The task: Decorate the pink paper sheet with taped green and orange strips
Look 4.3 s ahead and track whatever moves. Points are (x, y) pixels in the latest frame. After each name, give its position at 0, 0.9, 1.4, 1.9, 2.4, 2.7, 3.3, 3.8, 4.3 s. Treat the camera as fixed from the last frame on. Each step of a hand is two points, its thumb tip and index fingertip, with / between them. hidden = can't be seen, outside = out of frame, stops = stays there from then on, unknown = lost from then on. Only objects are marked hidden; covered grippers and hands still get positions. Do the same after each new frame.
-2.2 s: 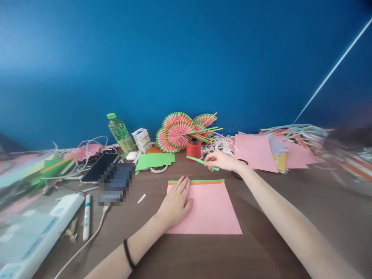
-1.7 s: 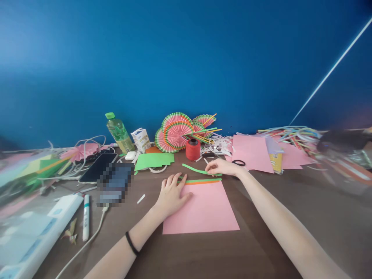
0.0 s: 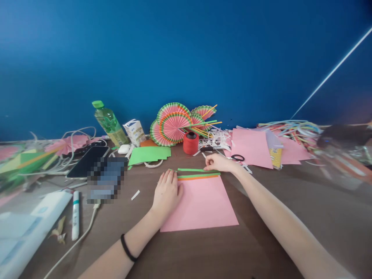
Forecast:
small green paper scrap: hidden hidden (181, 177) (179, 170) (180, 169) (180, 169) (180, 169) hidden hidden
left hand: (179, 183)/(177, 173) (180, 183)/(177, 172) (186, 190)/(184, 184) (182, 187)/(182, 176) (181, 185)/(183, 176) (182, 186)/(181, 174) (169, 181)/(172, 176) (164, 173)/(174, 169) (161, 177)/(172, 171)
right hand: (204, 170)/(209, 168) (206, 170)/(210, 168) (206, 171)/(210, 168) (207, 170)/(211, 168) (205, 170)/(210, 168) (204, 167)/(209, 166) (205, 178)/(209, 176) (197, 170)/(201, 169) (204, 170)/(208, 168)

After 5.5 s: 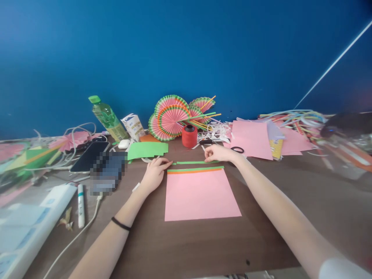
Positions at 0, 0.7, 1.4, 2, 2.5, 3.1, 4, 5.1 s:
white tape roll: (151, 157) (151, 157) (148, 154) (160, 148) (173, 143) (174, 143) (176, 143) (168, 149)
green paper sheet: (148, 150) (148, 150) (146, 145) (138, 151) stops
left hand: (160, 169)/(173, 163) (158, 168)/(171, 162) (147, 151)/(148, 151) (154, 145)/(157, 147) (181, 147)/(180, 135) (182, 154)/(182, 144) (181, 150)/(184, 149) (168, 146)/(169, 153)
right hand: (206, 162)/(209, 160) (206, 162)/(208, 160) (203, 150)/(204, 154) (200, 143)/(199, 148) (177, 141)/(170, 133) (179, 147)/(177, 138) (183, 144)/(184, 142) (184, 145)/(187, 148)

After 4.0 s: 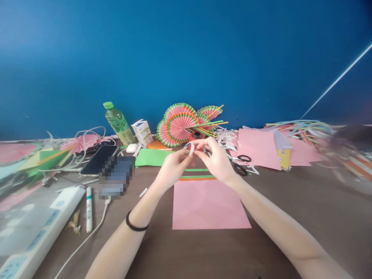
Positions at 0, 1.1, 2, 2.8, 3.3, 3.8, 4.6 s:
small green paper scrap: (180, 170) (180, 170) (180, 169) (180, 169) (180, 168) (192, 163) hidden
white tape roll: (190, 150) (182, 156) (156, 168) stops
white piece of tape: hidden (192, 149) (196, 149) (195, 153) (196, 153) (199, 158) (197, 157)
left hand: (195, 157)/(196, 156) (182, 153)/(183, 160) (178, 169)/(180, 168) (176, 170)/(182, 169) (179, 168)/(181, 169) (192, 160)/(191, 158) (198, 163)/(197, 161)
right hand: (197, 152)/(198, 150) (199, 153)/(202, 156) (207, 147)/(209, 146) (203, 150)/(207, 148) (204, 149)/(207, 148) (203, 156)/(207, 147) (197, 159)/(200, 147)

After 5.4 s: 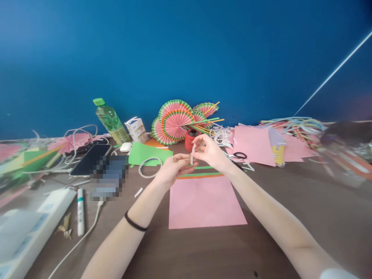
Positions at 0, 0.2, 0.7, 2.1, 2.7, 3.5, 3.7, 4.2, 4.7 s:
long green paper strip: (203, 167) (203, 167) (203, 167) (203, 167) (203, 167) (194, 160) (191, 158) (188, 162) hidden
white piece of tape: (192, 156) (193, 156) (192, 155) (194, 157) (181, 153) (177, 158) (181, 158) (183, 162) hidden
left hand: (192, 161)/(193, 158) (193, 161)/(193, 158) (192, 161)/(192, 158) (194, 163)/(197, 159) (180, 157)/(180, 160) (173, 160)/(174, 163) (177, 161)/(178, 165) (183, 164)/(186, 167) (183, 164)/(186, 168)
right hand: (193, 155)/(195, 144) (193, 155)/(195, 144) (192, 155)/(194, 144) (193, 151)/(192, 146) (192, 155)/(188, 150) (193, 152)/(192, 151) (191, 158)/(188, 156) (189, 162)/(190, 159) (189, 163)/(190, 160)

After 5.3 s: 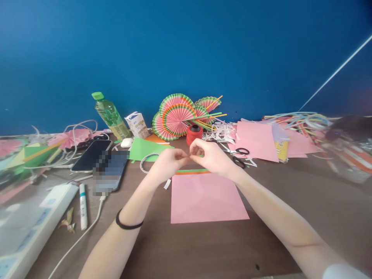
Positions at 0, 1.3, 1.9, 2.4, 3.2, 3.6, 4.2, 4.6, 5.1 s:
long green paper strip: hidden (198, 153) (199, 157) (200, 161) (194, 164) (191, 161) stops
white tape roll: (151, 163) (151, 163) (151, 163) (151, 163) (151, 164) (157, 155) (174, 151) (175, 152) (172, 155)
white piece of tape: hidden hidden (188, 158) (187, 161) (176, 165) (172, 164) stops
left hand: (189, 159)/(189, 164) (185, 156)/(185, 160) (185, 158)/(185, 163) (184, 162)/(186, 166) (163, 166)/(158, 164) (157, 162)/(159, 160) (182, 158)/(184, 147) (181, 157)/(183, 155) (180, 154)/(180, 161)
right hand: (194, 157)/(192, 155) (197, 152)/(191, 150) (196, 157)/(185, 156) (193, 161)/(193, 165) (201, 163)/(199, 165) (196, 153)/(193, 155) (187, 155)/(175, 144) (191, 152)/(183, 148) (190, 149)/(195, 150)

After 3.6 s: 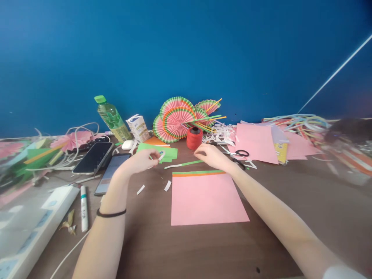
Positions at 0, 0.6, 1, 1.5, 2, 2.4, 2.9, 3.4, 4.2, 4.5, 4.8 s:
long green paper strip: (191, 163) (191, 163) (191, 163) (191, 163) (191, 163) (191, 163) (193, 161) (185, 155) (177, 160) (182, 160) (179, 165)
white tape roll: (158, 157) (175, 153) (176, 154) (173, 157) (173, 152) (158, 158) (161, 159) stops
white piece of tape: (173, 167) (173, 167) (173, 167) (173, 167) (173, 167) (173, 167) (170, 168) (166, 170) (169, 180) (178, 172) (167, 185)
white piece of tape: hidden hidden (181, 151) (184, 151) (188, 146) (187, 150) (193, 149) (195, 147) (190, 150) (190, 154) (195, 150)
left hand: (158, 163)/(160, 162) (182, 160)/(185, 149) (181, 159)/(184, 157) (181, 156)/(181, 163) (171, 150)/(167, 158) (166, 158)/(163, 162) (180, 166)/(181, 163) unknown
right hand: (196, 154)/(194, 157) (187, 157)/(176, 146) (191, 153)/(183, 150) (190, 151)/(195, 151) (193, 152)/(199, 152) (194, 152)/(199, 148) (196, 150)/(203, 147) (199, 145)/(205, 142) (196, 150)/(201, 149) (195, 154)/(200, 152) (200, 151)/(205, 149)

